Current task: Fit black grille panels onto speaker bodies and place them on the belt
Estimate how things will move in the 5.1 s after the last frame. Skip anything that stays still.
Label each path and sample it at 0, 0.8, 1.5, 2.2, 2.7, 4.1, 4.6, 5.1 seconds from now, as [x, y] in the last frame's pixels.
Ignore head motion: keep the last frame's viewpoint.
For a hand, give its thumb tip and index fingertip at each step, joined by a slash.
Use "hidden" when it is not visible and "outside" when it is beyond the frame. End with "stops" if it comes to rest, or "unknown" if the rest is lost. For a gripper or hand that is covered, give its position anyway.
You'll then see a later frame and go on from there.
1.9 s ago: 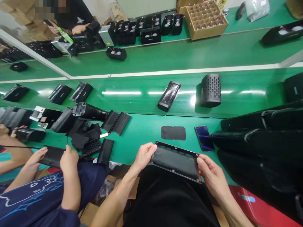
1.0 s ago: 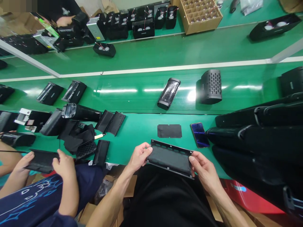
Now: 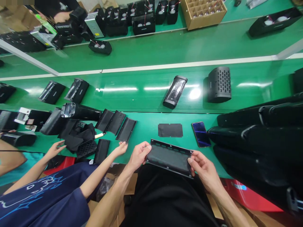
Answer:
black curved grille panel: [169, 159] [169, 158] [169, 152] [169, 152] [169, 151] hidden [147, 129] [151, 134]
black speaker body: [175, 91] [175, 91] [175, 91] [175, 91] [175, 91] hidden [183, 86] [165, 127]
left hand: [151, 146]/[148, 152] [151, 149]/[149, 150] [152, 146]/[150, 147] [152, 145]/[150, 147] [153, 138]/[147, 146] unknown
right hand: [188, 157]/[190, 156] [188, 157]/[190, 155] [187, 153]/[186, 150] [187, 150]/[185, 150] [187, 147]/[186, 151] unknown

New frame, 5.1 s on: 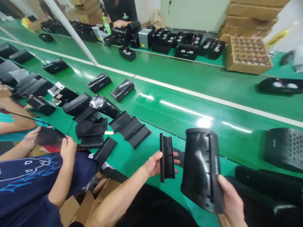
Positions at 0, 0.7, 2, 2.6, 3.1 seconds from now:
black curved grille panel: [167, 158] [171, 170] hidden hidden hidden
black speaker body: [203, 169] [180, 195] [190, 215] [218, 214] outside
left hand: [164, 153]/[176, 156] [171, 178]/[176, 162] [164, 190]/[169, 159] [170, 185]/[173, 168] [167, 212]/[169, 177]
right hand: [212, 174]/[202, 160] [184, 184]/[198, 161] [202, 226]/[203, 197] [196, 210]/[206, 181] outside/[201, 195]

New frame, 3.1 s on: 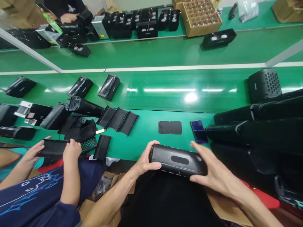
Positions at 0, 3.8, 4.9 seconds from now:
black speaker body: [178, 161] [222, 74] [222, 74]
black curved grille panel: [128, 123] [170, 135] [176, 157]
left hand: [162, 164]/[160, 142] [154, 126]/[152, 126] [157, 147]/[157, 147]
right hand: [189, 175]/[188, 144] [187, 135]/[181, 137] [192, 151]/[188, 147]

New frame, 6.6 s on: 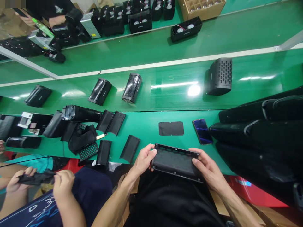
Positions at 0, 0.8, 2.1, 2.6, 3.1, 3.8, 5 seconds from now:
black curved grille panel: [176, 163] [175, 160] [174, 156] [173, 154] [173, 154] [173, 152] [154, 138]
left hand: [156, 150]/[155, 152] [158, 146]/[154, 152] [157, 144]/[154, 148] [156, 142]/[154, 147] [155, 144]/[155, 147] [156, 144]/[155, 145] [148, 131]/[158, 130]
right hand: [193, 157]/[189, 150] [192, 155]/[187, 150] [190, 150]/[186, 148] [189, 148]/[186, 147] [190, 149]/[186, 146] [188, 147]/[186, 145] [170, 144]/[168, 141]

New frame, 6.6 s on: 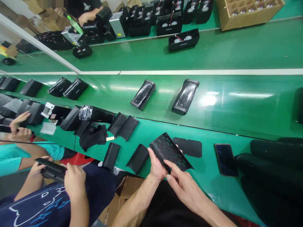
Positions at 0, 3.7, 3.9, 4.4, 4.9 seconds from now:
black speaker body: [185, 96] [205, 172] [225, 212] outside outside
right hand: [168, 174]/[163, 161] [191, 197]/[220, 175] outside/[238, 193] outside/[227, 202] outside/[224, 196]

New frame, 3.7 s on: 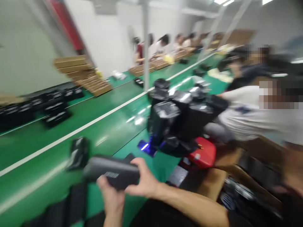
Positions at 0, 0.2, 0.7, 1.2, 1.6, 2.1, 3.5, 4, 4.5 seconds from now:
black curved grille panel: hidden hidden hidden hidden hidden [143, 205] [144, 196] [148, 192] [146, 187]
black speaker body: [113, 172] [133, 179] [135, 197] [133, 201] [133, 203] [135, 195] [139, 195] [143, 193] [142, 189]
right hand: [127, 196]/[132, 163] [148, 180]/[147, 162] [158, 194]/[151, 172] [158, 195]/[150, 170] [157, 194]/[150, 173] [150, 179]/[150, 172] [148, 176]/[150, 177] [150, 175]/[149, 177] [151, 171]/[150, 175]

